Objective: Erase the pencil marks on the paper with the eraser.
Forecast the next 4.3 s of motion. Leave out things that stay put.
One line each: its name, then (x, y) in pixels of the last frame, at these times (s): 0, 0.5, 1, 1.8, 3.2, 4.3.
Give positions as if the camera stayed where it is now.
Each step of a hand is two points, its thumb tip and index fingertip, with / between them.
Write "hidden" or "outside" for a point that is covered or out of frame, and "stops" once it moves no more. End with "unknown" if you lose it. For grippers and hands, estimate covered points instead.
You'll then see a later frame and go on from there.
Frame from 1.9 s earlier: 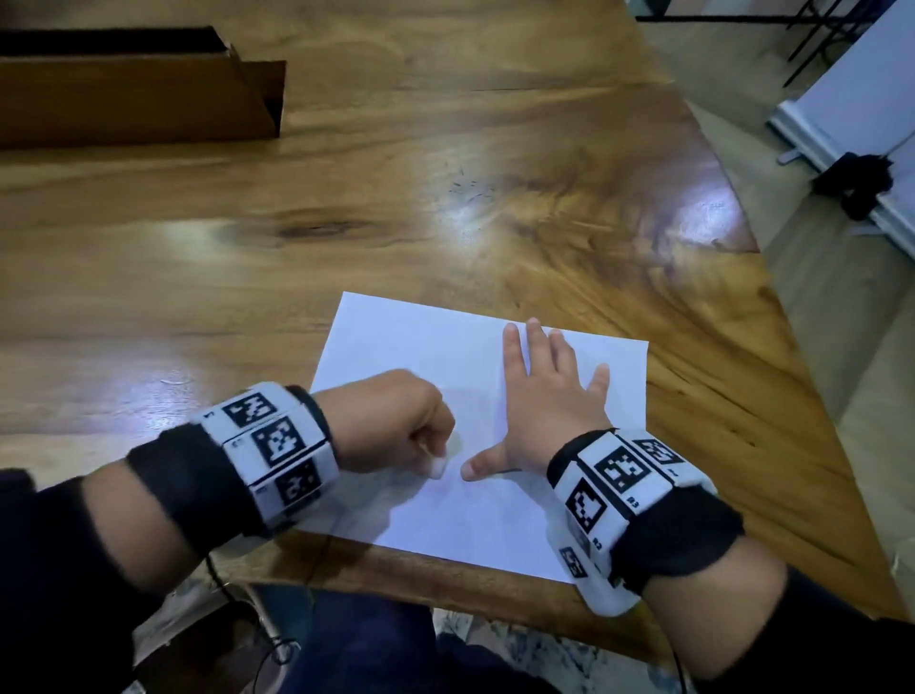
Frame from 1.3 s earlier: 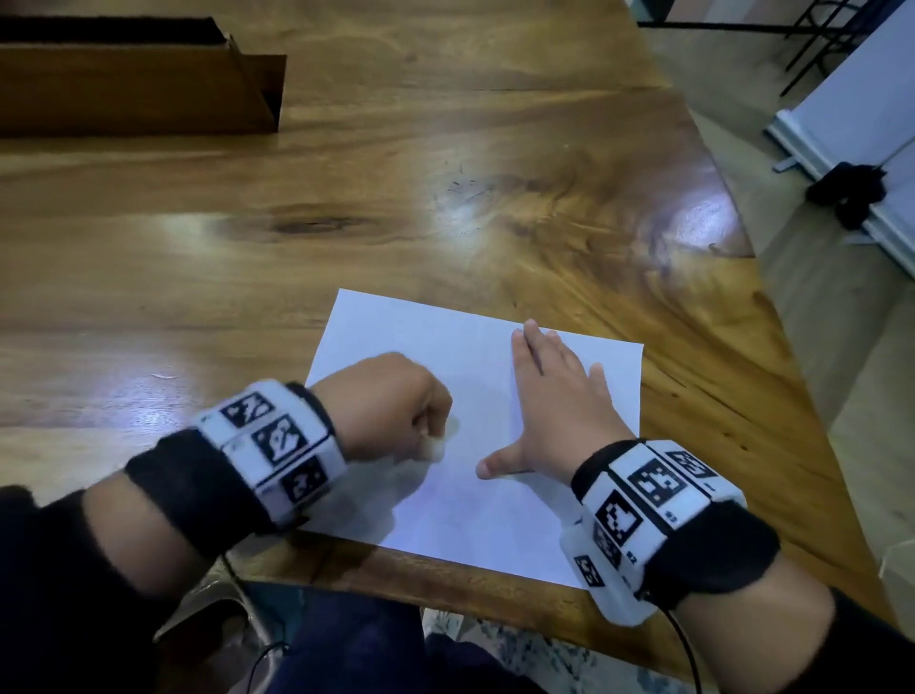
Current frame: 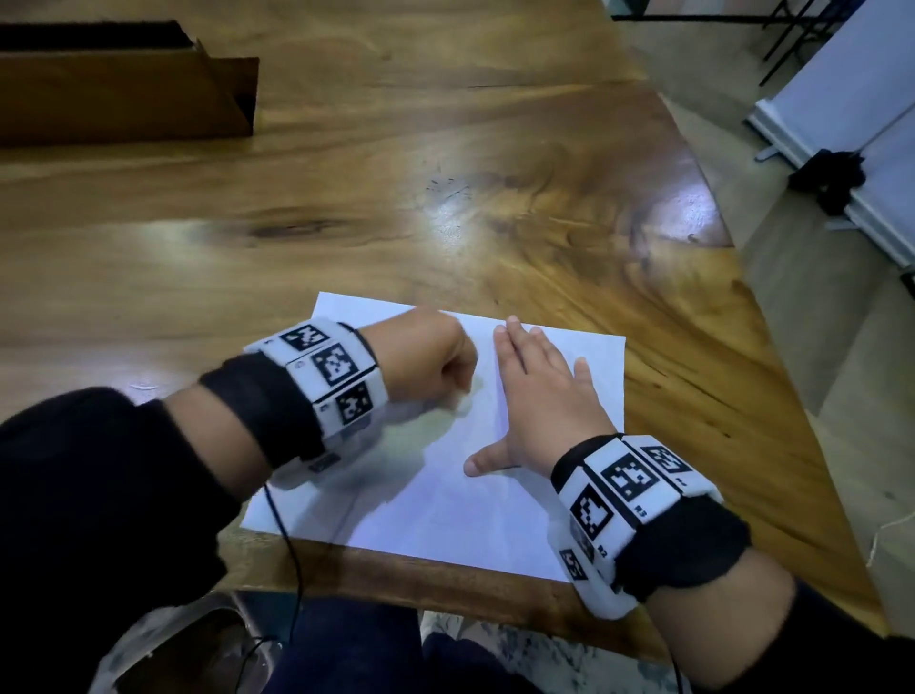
small white eraser: (462, 403) (443, 393) (419, 430) (420, 429) (371, 482) (433, 466)
left hand: (463, 396)/(465, 385) (447, 384)/(442, 380) (420, 423)/(405, 431) (417, 421)/(413, 425) (381, 480)/(360, 483) (444, 458)/(435, 457)
right hand: (460, 470)/(500, 320) (461, 471)/(501, 324) (462, 472)/(501, 323) (462, 471)/(475, 334) (460, 519)/(458, 350) (461, 520)/(460, 351)

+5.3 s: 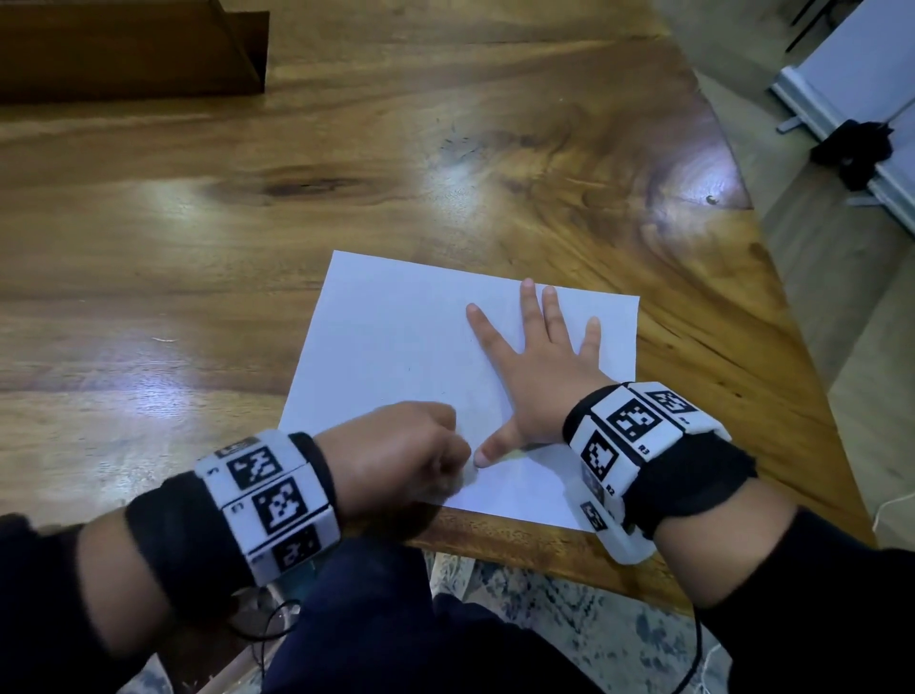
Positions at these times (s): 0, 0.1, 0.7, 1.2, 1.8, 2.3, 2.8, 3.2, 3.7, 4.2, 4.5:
small white eraser: (460, 479) (459, 458) (410, 394) (381, 386) (447, 402) (453, 366) (457, 420) (461, 433) (451, 422) (461, 463) (467, 368)
left hand: (470, 487)/(454, 486) (467, 443)/(462, 444) (419, 386)/(418, 377) (382, 382)/(385, 374) (451, 390)/(450, 390) (455, 360)/(455, 356) (467, 412)/(457, 415) (472, 424)/(461, 427) (463, 411)/(454, 412) (463, 455)/(459, 461) (466, 363)/(467, 361)
right hand: (472, 469)/(474, 307) (473, 468)/(473, 308) (498, 460)/(513, 299) (482, 472)/(495, 312) (475, 473)/(483, 315) (475, 473)/(485, 314) (475, 473)/(485, 315) (473, 472)/(484, 316) (473, 472)/(486, 315) (476, 473)/(496, 313) (475, 474)/(510, 309)

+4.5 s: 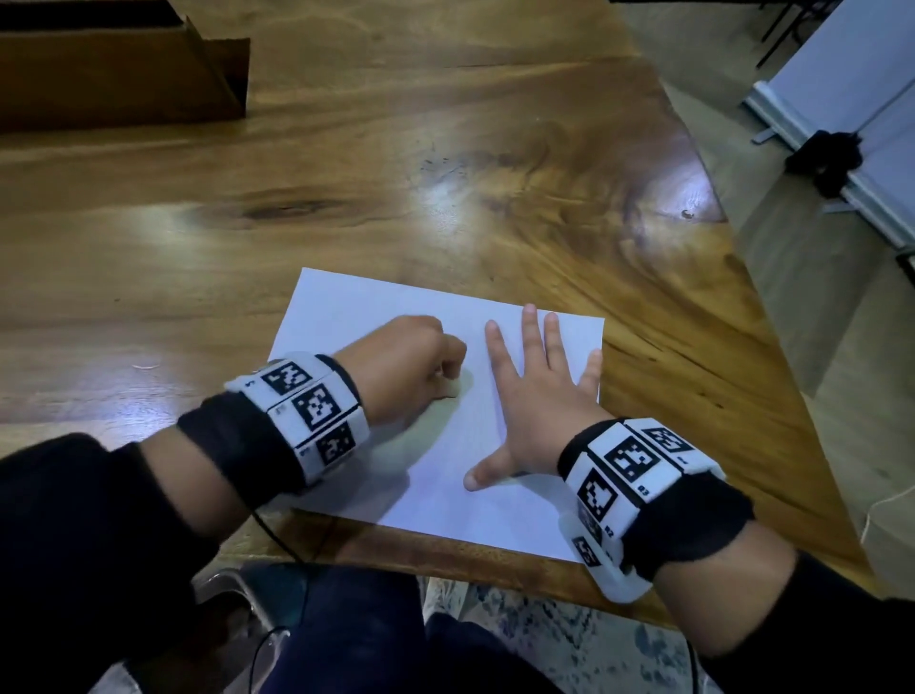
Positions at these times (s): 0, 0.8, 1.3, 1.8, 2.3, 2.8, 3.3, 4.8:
small white eraser: (450, 386) (451, 371) (433, 395) (436, 347) (467, 310) (460, 349) (465, 303) (440, 424)
left hand: (449, 381)/(450, 380) (455, 368)/(448, 360) (437, 392)/(431, 385) (441, 350)/(441, 340) (469, 312)/(467, 306) (464, 339)/(460, 336) (467, 307)/(469, 291) (444, 416)/(442, 412)
right hand: (461, 494)/(492, 326) (461, 494)/(491, 324) (462, 493)/(492, 324) (461, 492)/(492, 323) (460, 493)/(494, 324) (461, 491)/(492, 323) (473, 453)/(505, 309) (473, 450)/(506, 309)

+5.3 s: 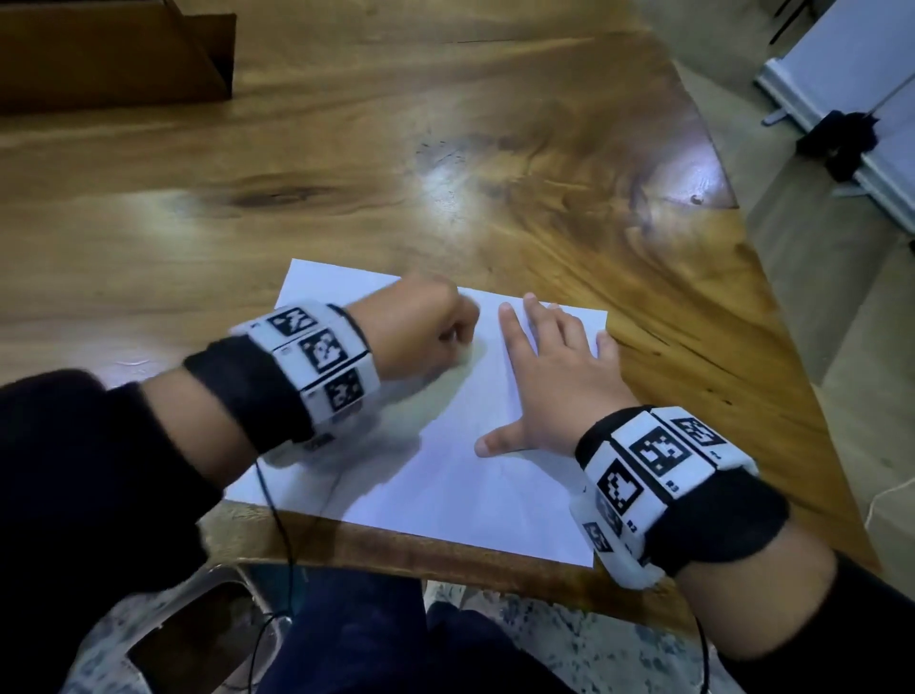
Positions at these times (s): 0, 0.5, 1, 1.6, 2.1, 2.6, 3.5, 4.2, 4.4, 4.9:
small white eraser: (460, 353) (464, 335) (446, 337) (453, 354) (466, 382) (435, 415) (430, 480) (425, 423) (408, 493) (451, 431)
left hand: (461, 351)/(463, 347) (464, 329)/(463, 327) (456, 337)/(455, 317) (456, 362)/(462, 349) (469, 382)/(467, 378) (437, 413)/(445, 409) (433, 480)/(412, 489) (426, 426)/(419, 429) (405, 486)/(402, 490) (461, 422)/(451, 428)
right hand: (470, 448)/(505, 301) (470, 450)/(506, 302) (471, 451)/(506, 302) (471, 450)/(506, 301) (469, 449)/(507, 303) (477, 462)/(514, 307) (476, 482)/(487, 312) stops

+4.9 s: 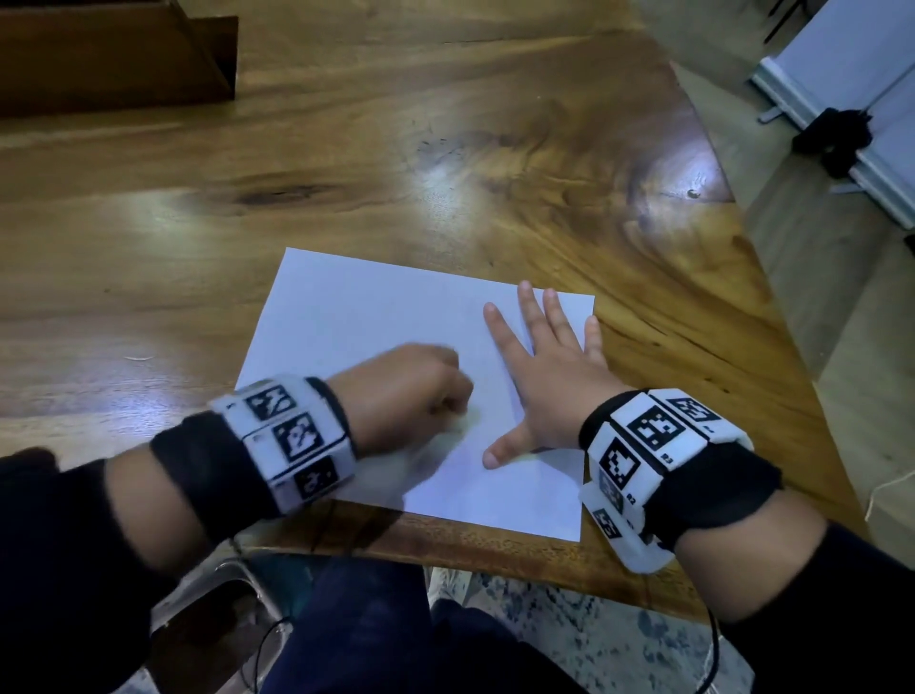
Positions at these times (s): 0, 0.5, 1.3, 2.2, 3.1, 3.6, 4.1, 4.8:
small white eraser: (455, 421) (474, 414) (474, 441) (452, 406) (430, 337) (457, 315) (471, 310) (454, 395)
left hand: (464, 412)/(455, 417) (470, 407)/(467, 411) (474, 431)/(482, 428) (455, 396)/(456, 400) (438, 333)/(444, 320) (466, 313)/(460, 305) (475, 304)/(471, 302) (461, 391)/(455, 385)
right hand: (478, 470)/(490, 306) (477, 471)/(487, 307) (476, 474)/(489, 306) (478, 473)/(489, 306) (476, 448)/(491, 301) (470, 459)/(489, 308) (470, 460)/(490, 307) (468, 453)/(493, 302)

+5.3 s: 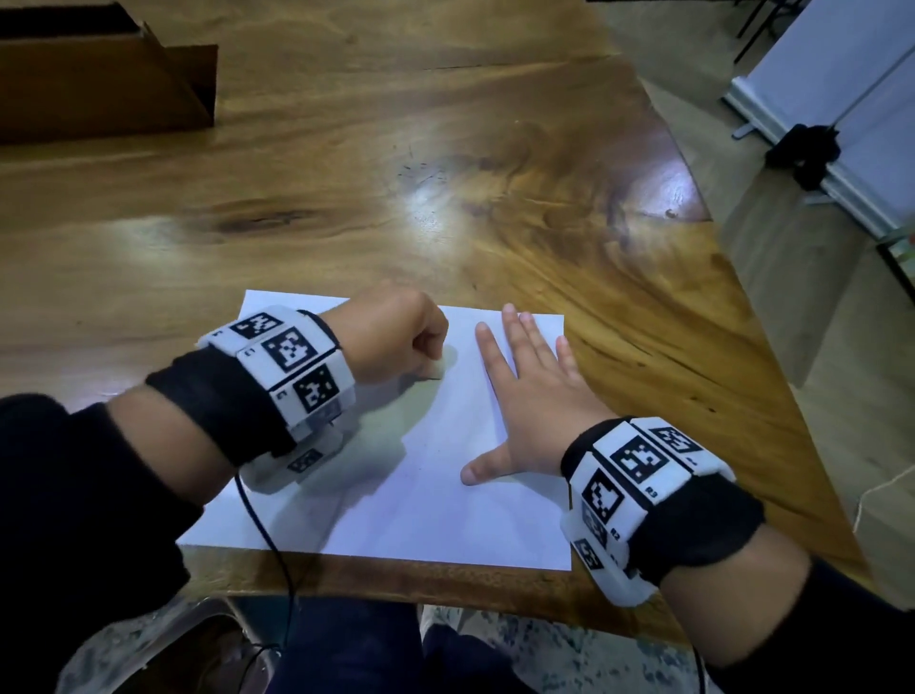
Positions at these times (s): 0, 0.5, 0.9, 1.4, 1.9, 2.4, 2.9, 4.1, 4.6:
small white eraser: (433, 369) (449, 328) (461, 335) (453, 376) (443, 439) (447, 430) (447, 428) (478, 384) (465, 416)
left hand: (443, 359)/(436, 351) (451, 318)/(448, 312) (462, 331)/(459, 327) (453, 369)/(446, 370) (443, 428)/(431, 433) (453, 417)/(447, 418) (450, 421)/(443, 425) (475, 381)/(474, 374) (464, 415)/(462, 406)
right hand: (456, 480)/(481, 321) (455, 480)/(482, 320) (456, 481)/(483, 320) (455, 482)/(482, 321) (456, 481)/(483, 321) (455, 482)/(482, 322) (455, 480)/(483, 323) (484, 486)/(512, 330) (485, 487)/(513, 331)

